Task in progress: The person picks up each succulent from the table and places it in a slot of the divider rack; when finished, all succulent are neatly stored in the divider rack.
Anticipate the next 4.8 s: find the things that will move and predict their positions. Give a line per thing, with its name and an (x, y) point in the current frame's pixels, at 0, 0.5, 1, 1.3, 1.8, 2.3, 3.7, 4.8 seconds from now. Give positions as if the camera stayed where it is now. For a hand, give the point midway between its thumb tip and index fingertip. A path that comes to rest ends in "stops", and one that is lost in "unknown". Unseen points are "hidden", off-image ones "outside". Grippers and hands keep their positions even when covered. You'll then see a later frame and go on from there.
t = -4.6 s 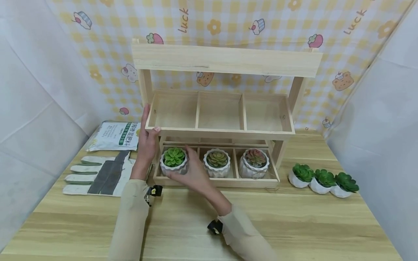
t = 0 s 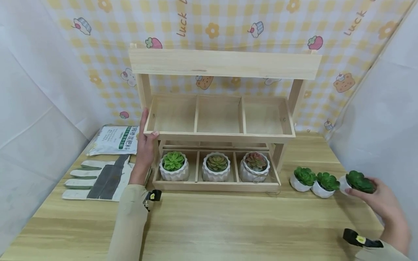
dark green succulent in small white pot: (357, 184) (359, 175) (354, 160) (347, 151) (327, 138) (304, 127) (268, 121) (266, 123)
right hand: (359, 184) (363, 175) (357, 159) (346, 151) (326, 138) (300, 129) (266, 121) (273, 123)

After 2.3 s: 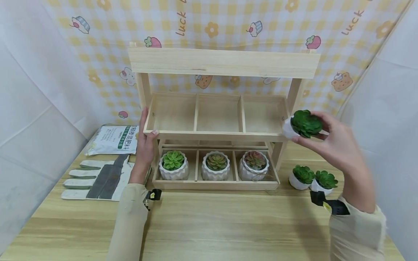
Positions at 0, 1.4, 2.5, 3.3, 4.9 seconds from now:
dark green succulent in small white pot: (303, 125) (267, 120) (265, 122) stops
right hand: (299, 128) (265, 120) (273, 122) (328, 161) (327, 185)

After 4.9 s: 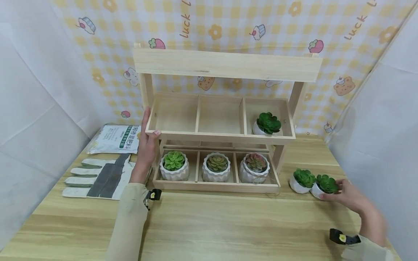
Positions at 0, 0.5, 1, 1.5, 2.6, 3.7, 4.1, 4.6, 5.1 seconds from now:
green succulent in small white pot: (325, 187) (325, 187) (327, 185) (332, 180) (334, 172) (306, 163) (294, 160) (274, 151) (260, 144)
right hand: (328, 189) (326, 187) (328, 186) (336, 182) (334, 173) (304, 167) (292, 164) (274, 153) (260, 145)

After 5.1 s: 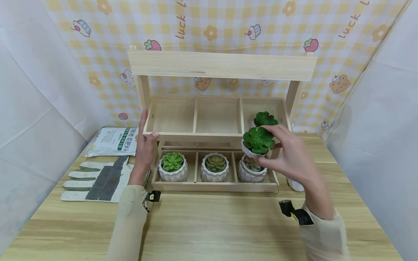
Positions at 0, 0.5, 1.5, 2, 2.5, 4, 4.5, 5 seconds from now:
green succulent in small white pot: (257, 143) (243, 134) (228, 116) (223, 116) (220, 119) (223, 122) stops
right hand: (258, 144) (242, 136) (226, 116) (221, 117) (221, 119) (243, 122) (290, 148) (308, 158)

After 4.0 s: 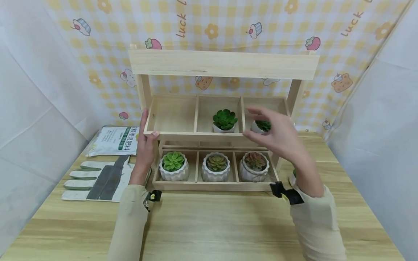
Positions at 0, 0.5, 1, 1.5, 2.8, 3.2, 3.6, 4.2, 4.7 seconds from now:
green succulent in small white pot: (293, 178) (293, 178) (293, 178) (293, 178) (303, 177) (303, 177) (302, 177) (304, 175) (306, 173)
right hand: (244, 121) (292, 148) (310, 158) (315, 166) (303, 181) (303, 180) (302, 180) (304, 178) (306, 176)

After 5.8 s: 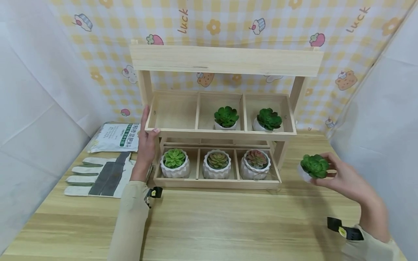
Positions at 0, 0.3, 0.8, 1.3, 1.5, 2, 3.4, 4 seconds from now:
green succulent in small white pot: (313, 167) (311, 165) (298, 162) (282, 162) (275, 163) (258, 158) (211, 144) (196, 134)
right hand: (313, 170) (310, 169) (297, 167) (282, 166) (276, 166) (257, 162) (211, 146) (197, 135)

